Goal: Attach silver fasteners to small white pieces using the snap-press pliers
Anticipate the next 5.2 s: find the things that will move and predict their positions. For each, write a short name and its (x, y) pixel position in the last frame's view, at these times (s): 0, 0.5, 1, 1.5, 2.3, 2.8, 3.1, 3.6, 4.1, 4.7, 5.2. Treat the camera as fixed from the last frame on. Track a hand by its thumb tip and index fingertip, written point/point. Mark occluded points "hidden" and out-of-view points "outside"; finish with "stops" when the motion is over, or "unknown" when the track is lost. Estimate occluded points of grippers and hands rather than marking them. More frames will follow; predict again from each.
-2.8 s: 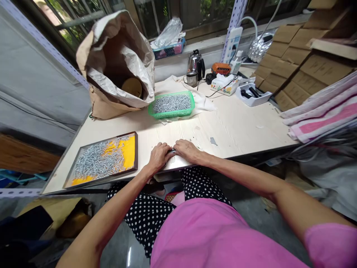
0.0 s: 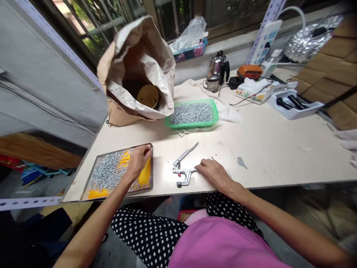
silver snap-press pliers: (184, 169) (188, 167) (188, 169) (188, 168) (189, 166) (189, 167) (189, 168) (188, 168) (188, 169) (196, 163) (197, 162)
small silver fastener: (151, 148) (164, 160) (180, 173) (184, 175) (185, 175) (184, 177) (185, 179) (186, 180) (186, 181) hidden hidden
left hand: (151, 153)/(153, 154) (171, 178)/(174, 179) (181, 173)/(179, 176) (190, 174)/(182, 180) (191, 174)/(183, 180) (188, 177)/(184, 180) (191, 178)/(184, 181) (193, 179)/(185, 184) (188, 178)/(183, 183) (198, 167)/(198, 154) (199, 164)/(199, 159)
right hand: (200, 171)/(197, 172) (203, 167)/(201, 168) (204, 166)/(202, 168) (203, 166)/(202, 167) (203, 166)/(202, 168) (203, 166)/(202, 168) (202, 170)/(201, 166) (198, 170)/(189, 152) (199, 170)/(199, 160) (205, 168)/(204, 157) (202, 164)/(202, 159)

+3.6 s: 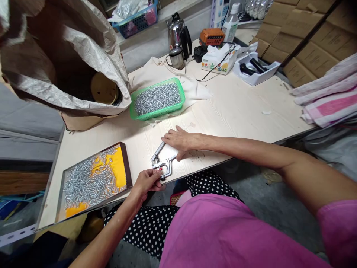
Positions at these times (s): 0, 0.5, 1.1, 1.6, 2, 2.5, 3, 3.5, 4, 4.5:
silver snap-press pliers: (165, 159) (165, 161) (171, 152) (171, 151) (158, 158) (156, 161) (158, 163) (156, 161) (158, 158) (173, 156)
left hand: (168, 170)/(161, 176) (163, 170)/(160, 176) (174, 155)/(172, 143) (174, 153)/(173, 148) (186, 164)/(182, 154) (189, 169)/(185, 159) (193, 171)/(187, 162) (190, 169)/(186, 158) (188, 170)/(188, 158) (153, 164)/(157, 164)
right hand: (175, 158)/(163, 143) (175, 158)/(173, 148) (180, 155)/(177, 145) (177, 152)/(176, 146) (177, 137)/(177, 137) (151, 166)/(154, 168) (154, 166)/(156, 169) (158, 153)/(155, 154) (167, 137)/(167, 138) (177, 136)/(177, 138)

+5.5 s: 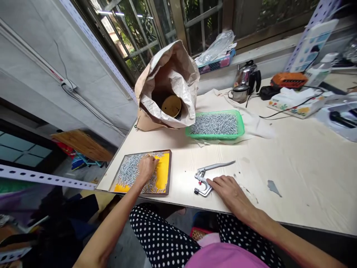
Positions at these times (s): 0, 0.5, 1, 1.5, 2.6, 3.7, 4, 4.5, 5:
silver snap-press pliers: (205, 180) (198, 177) (198, 177) (198, 177) (206, 180) (206, 184) (205, 186) (205, 186) (213, 181)
small silver fastener: hidden (157, 164) (157, 172) (152, 171) (198, 185) (198, 194) (198, 196) (197, 196) hidden
left hand: (156, 160)/(155, 162) (160, 163)/(157, 165) (162, 174)/(160, 172) (154, 174)/(152, 175) (203, 186)/(194, 188) (204, 197)/(195, 197) (204, 199)/(195, 198) (196, 191)/(192, 198) (214, 190)/(215, 172)
right hand: (217, 186)/(207, 181) (172, 168)/(166, 164) (156, 169)/(157, 172) (153, 169)/(152, 172) (218, 186)/(220, 188) (218, 194)/(210, 164) (218, 192)/(209, 166) (218, 191)/(216, 176) (222, 194)/(218, 172)

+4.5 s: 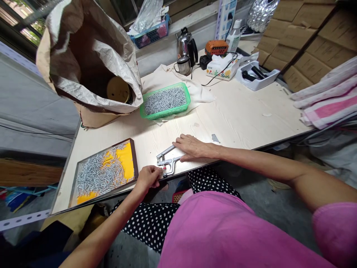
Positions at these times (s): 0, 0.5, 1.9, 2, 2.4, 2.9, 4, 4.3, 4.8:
silver snap-press pliers: (168, 160) (174, 154) (163, 157) (161, 157) (160, 153) (160, 156) (164, 150) (166, 154) (168, 154)
small silver fastener: hidden hidden hidden hidden (139, 167) hidden hidden (156, 166) (162, 162)
left hand: (163, 168)/(161, 175) (177, 160)/(175, 145) (132, 158)/(134, 161) (129, 158)/(132, 159) (140, 169)/(142, 169) (168, 184)/(172, 183) (166, 189)/(171, 188) (156, 168)/(158, 167) (164, 159)/(161, 162)
right hand: (180, 159)/(176, 148) (183, 161)/(177, 145) (173, 155)/(166, 152) (168, 158)/(163, 157) (159, 168)/(161, 169) (156, 169)/(159, 170) (149, 165)/(148, 167) (153, 104)/(146, 101) (182, 150)/(180, 152)

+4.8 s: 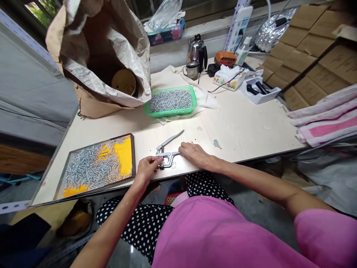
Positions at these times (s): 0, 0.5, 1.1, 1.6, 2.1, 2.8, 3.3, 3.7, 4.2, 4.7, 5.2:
silver snap-press pliers: (168, 153) (169, 152) (168, 153) (168, 154) (171, 154) (177, 150) (166, 157) (165, 154) (166, 155) (166, 155) (166, 152)
left hand: (166, 158)/(161, 161) (167, 161)/(161, 165) (168, 164)/(161, 166) (169, 163)/(160, 167) (168, 156)/(167, 154) (179, 151)/(176, 152) (192, 167)/(191, 155) (195, 177)/(193, 167) (116, 150)/(120, 149) (122, 143)/(124, 145) (151, 154)/(150, 157)
right hand: (183, 151)/(181, 153) (184, 151)/(181, 153) (181, 157)/(174, 137) (179, 155)/(177, 140) (180, 155)/(180, 146) (179, 150)/(182, 151) (180, 138)/(179, 136) (162, 159)/(164, 159) (154, 125)/(152, 126) (178, 128)/(173, 124) (177, 154)/(178, 155)

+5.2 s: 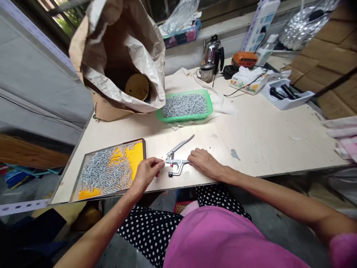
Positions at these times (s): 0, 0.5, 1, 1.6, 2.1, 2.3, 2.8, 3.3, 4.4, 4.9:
small silver fastener: (164, 162) (172, 168) (174, 172) (174, 172) hidden hidden hidden hidden hidden hidden
left hand: (164, 162)/(162, 165) (177, 167)/(170, 173) (180, 172)/(172, 177) (177, 172)/(171, 178) (189, 165)/(189, 150) (187, 162)/(187, 154) (190, 162)/(190, 153) (204, 173)/(200, 162) (130, 150)/(132, 153) (161, 163)/(161, 162)
right hand: (190, 163)/(191, 164) (189, 161)/(191, 162) (189, 166)/(189, 158) (191, 161)/(187, 150) (193, 166)/(188, 151) (191, 159)/(189, 155) (191, 160)/(190, 149) (177, 154)/(177, 154) (180, 105)/(178, 105) (186, 163)/(187, 164)

